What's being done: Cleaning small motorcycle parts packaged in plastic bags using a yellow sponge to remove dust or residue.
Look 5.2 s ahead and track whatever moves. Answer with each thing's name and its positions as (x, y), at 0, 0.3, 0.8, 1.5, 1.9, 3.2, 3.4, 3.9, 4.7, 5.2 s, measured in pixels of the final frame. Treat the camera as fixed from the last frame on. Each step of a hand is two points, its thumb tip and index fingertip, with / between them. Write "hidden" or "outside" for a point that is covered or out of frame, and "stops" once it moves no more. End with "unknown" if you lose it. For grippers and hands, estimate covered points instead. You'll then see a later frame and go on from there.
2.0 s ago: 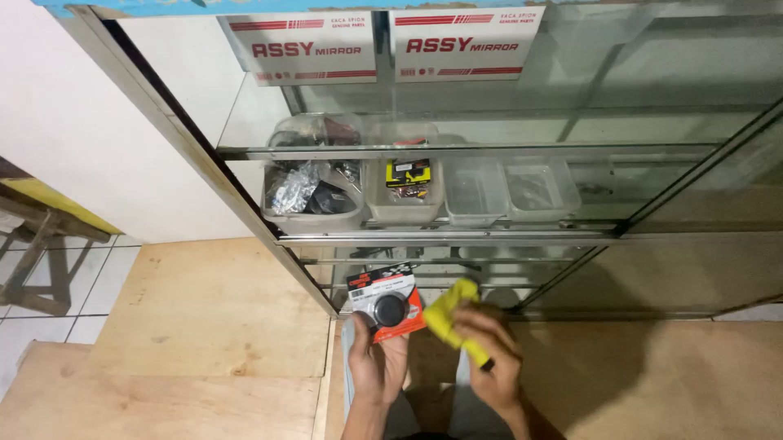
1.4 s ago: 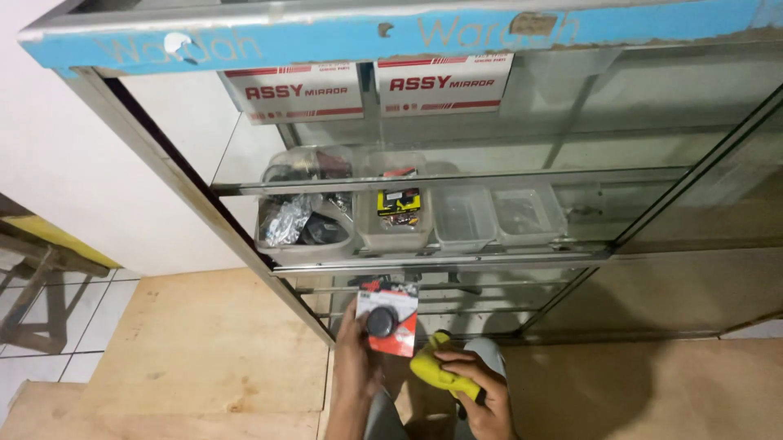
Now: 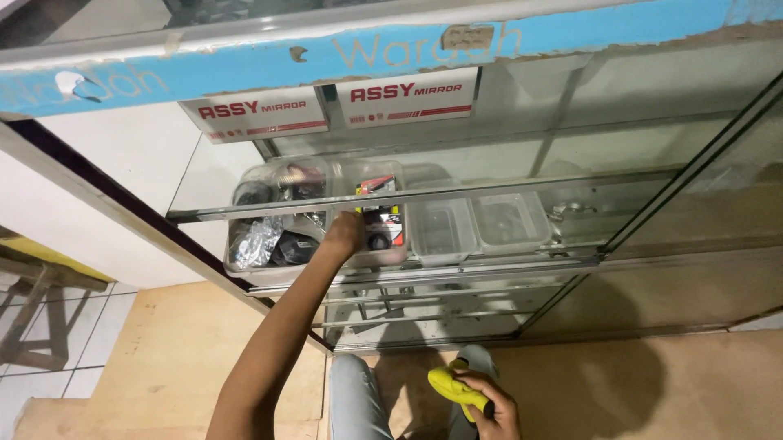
yellow sponge cloth: (455, 389) (454, 389) (454, 400) (461, 398) (463, 401) (456, 388) (422, 334) (407, 310) (429, 310) (426, 309)
black round part on red-white card: (380, 229) (376, 232) (361, 235) stops
small clear bag of metal parts: (257, 242) (257, 242) (255, 237) (216, 283) (285, 328) (299, 285) (341, 315) (363, 328) (363, 345) (352, 349)
left hand: (358, 227)/(354, 228) (351, 230)/(356, 227) (266, 235)/(242, 250) (206, 277)/(211, 262) (292, 332)/(289, 313) (295, 282)/(301, 273) (345, 314)/(350, 296) (360, 338)/(361, 316) (364, 355)/(362, 324) (353, 360)/(356, 334)
right hand: (462, 406)/(457, 382) (463, 409)/(458, 384) (465, 420)/(457, 394) (471, 416)/(468, 391) (473, 416)/(469, 386) (466, 398)/(468, 371) (427, 355)/(424, 340) (408, 328)/(398, 321) (434, 326)/(427, 309) (433, 321)/(426, 303)

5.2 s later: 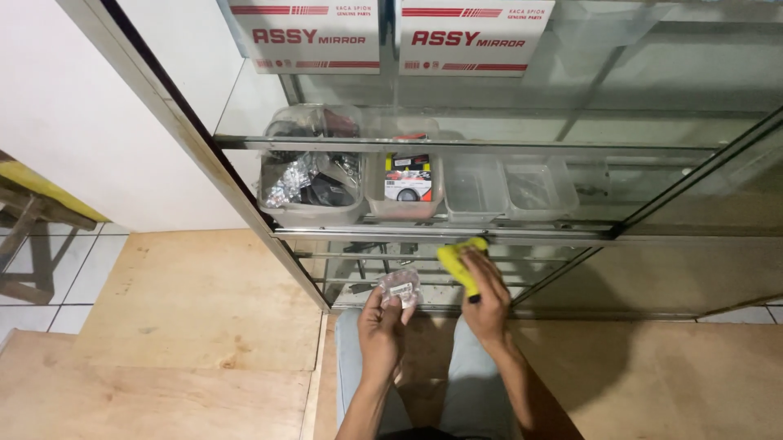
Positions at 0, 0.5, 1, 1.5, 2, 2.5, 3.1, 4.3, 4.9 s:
yellow sponge cloth: (461, 262) (464, 260) (461, 267) (452, 279) (448, 276) (439, 275) (415, 302) (467, 263) (422, 310)
small clear bag of metal parts: (400, 288) (409, 295) (387, 285) (400, 283) (397, 285) (396, 284) (398, 282) (413, 301) (404, 293)
left hand: (396, 300)/(399, 277) (406, 306)/(409, 278) (389, 301)/(386, 272) (404, 302)/(400, 275) (399, 300)/(391, 270) (401, 304)/(394, 270) (408, 310)/(405, 272) (406, 320)/(410, 286) (413, 320)/(418, 284)
right hand: (465, 274)/(465, 254) (464, 275)/(458, 260) (457, 280)/(456, 273) (440, 296)/(446, 289) (445, 293)/(441, 289) (425, 295)/(432, 288) (406, 328)/(403, 324) (464, 277)/(461, 276) (422, 344)/(416, 339)

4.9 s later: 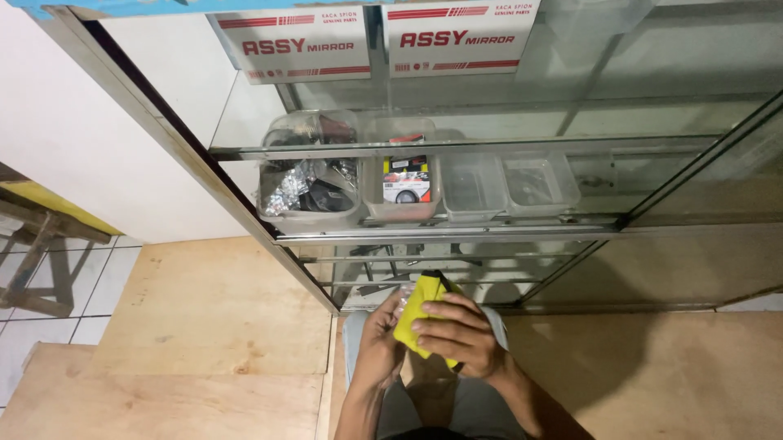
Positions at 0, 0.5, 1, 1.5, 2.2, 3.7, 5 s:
yellow sponge cloth: (422, 313) (423, 312) (420, 315) (433, 311) (445, 299) (458, 280) (422, 308)
small clear bag of metal parts: (404, 297) (405, 298) (406, 299) (407, 300) (408, 308) (415, 313) hidden
right hand: (423, 347)/(417, 343) (429, 350)/(419, 344) (426, 351)/(415, 345) (426, 340)/(429, 335) (434, 321)/(441, 315) (451, 297)/(452, 297) (418, 338)/(419, 334)

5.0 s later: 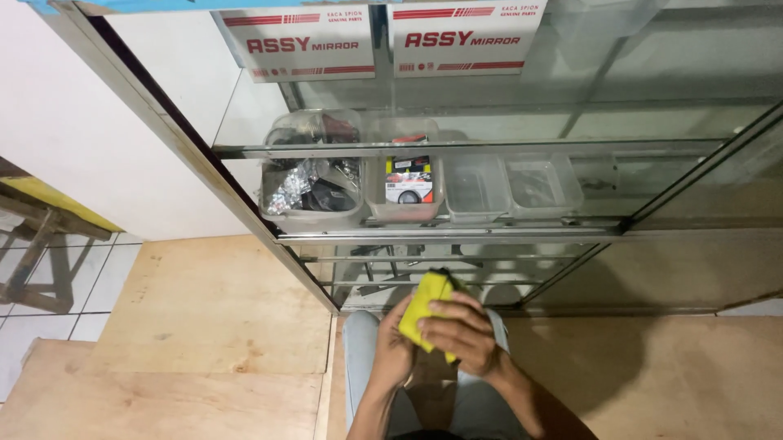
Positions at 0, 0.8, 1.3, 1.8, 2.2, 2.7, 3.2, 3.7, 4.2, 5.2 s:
yellow sponge cloth: (425, 308) (484, 265) (479, 274) (478, 280) (475, 272) (477, 269) (472, 267) (468, 262) (463, 265) (460, 267)
right hand: (421, 339)/(422, 334) (483, 278)/(480, 276) (478, 289)/(474, 292) (477, 297)/(474, 299) (473, 285)/(470, 289) (475, 285)/(470, 287) (467, 278)/(465, 280) (465, 279)/(459, 280) (457, 281)/(454, 284) (466, 283)/(460, 281)

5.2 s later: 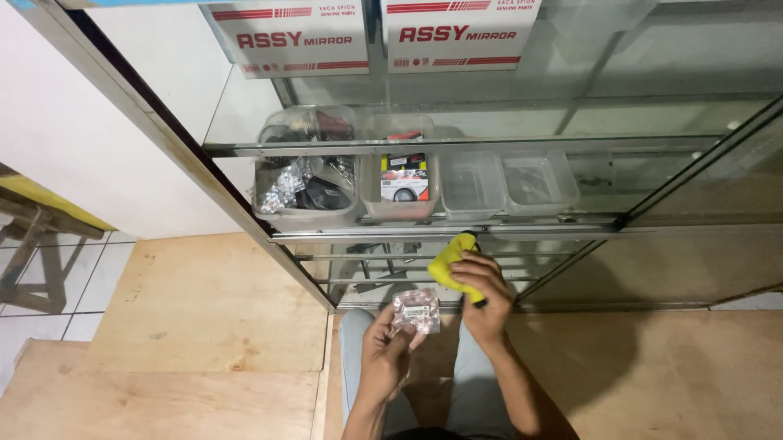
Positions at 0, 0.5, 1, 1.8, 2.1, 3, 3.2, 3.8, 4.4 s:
yellow sponge cloth: (453, 263) (465, 269) (469, 275) (459, 277) (429, 324) (426, 322) (460, 262) (444, 278) (435, 299)
small clear bag of metal parts: (416, 310) (409, 311) (403, 303) (412, 310) (407, 305) (426, 318) (430, 321) (419, 289) (420, 295)
left hand: (414, 331)/(415, 296) (407, 332)/(408, 297) (400, 324)/(403, 290) (409, 332)/(413, 297) (412, 330)/(418, 299) (421, 338)/(428, 299) (426, 335)/(434, 305) (422, 307)/(428, 278) (428, 324)/(434, 290)
right hand: (459, 279)/(453, 277) (469, 282)/(463, 287) (469, 290)/(464, 294) (457, 289)/(454, 294) (439, 349)/(433, 343) (431, 360)/(418, 351) (457, 278)/(453, 277) (442, 295)/(439, 290) (429, 328)/(429, 321)

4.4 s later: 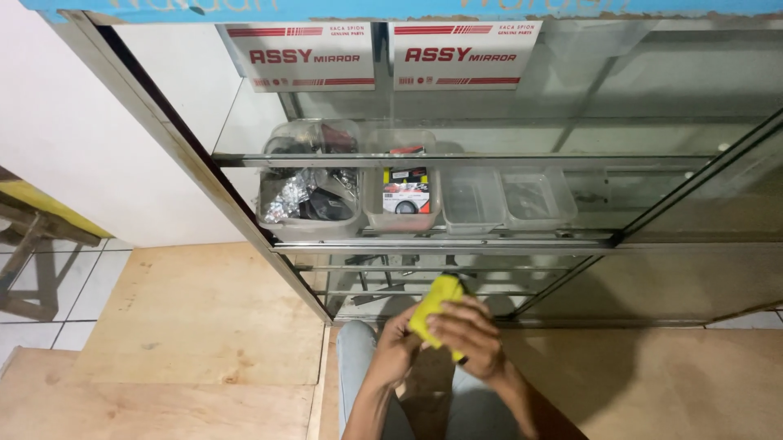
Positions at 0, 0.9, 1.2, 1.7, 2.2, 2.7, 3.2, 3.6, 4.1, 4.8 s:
yellow sponge cloth: (437, 309) (454, 300) (435, 328) (425, 330) (432, 310) (443, 365) (447, 349) (458, 319) (467, 273) (465, 285)
small clear bag of metal parts: (422, 305) (424, 315) (415, 304) (408, 305) (405, 305) (414, 312) (423, 320) (410, 309) (408, 317) (410, 318)
left hand: (429, 334)/(436, 300) (423, 332)/(428, 299) (415, 325)/(421, 297) (415, 336)/(414, 296) (411, 328)/(411, 296) (420, 328)/(426, 321) (406, 320)/(413, 296) (392, 307)/(408, 289) (389, 316)/(409, 294) (390, 320)/(403, 295)
right hand: (429, 338)/(430, 331) (442, 317)/(448, 311) (420, 355)/(429, 346) (423, 356)/(414, 355) (425, 329)/(424, 325) (464, 367)/(431, 317) (459, 349)/(440, 324) (468, 331)/(459, 311) (466, 286)/(460, 281) (469, 299)/(462, 291)

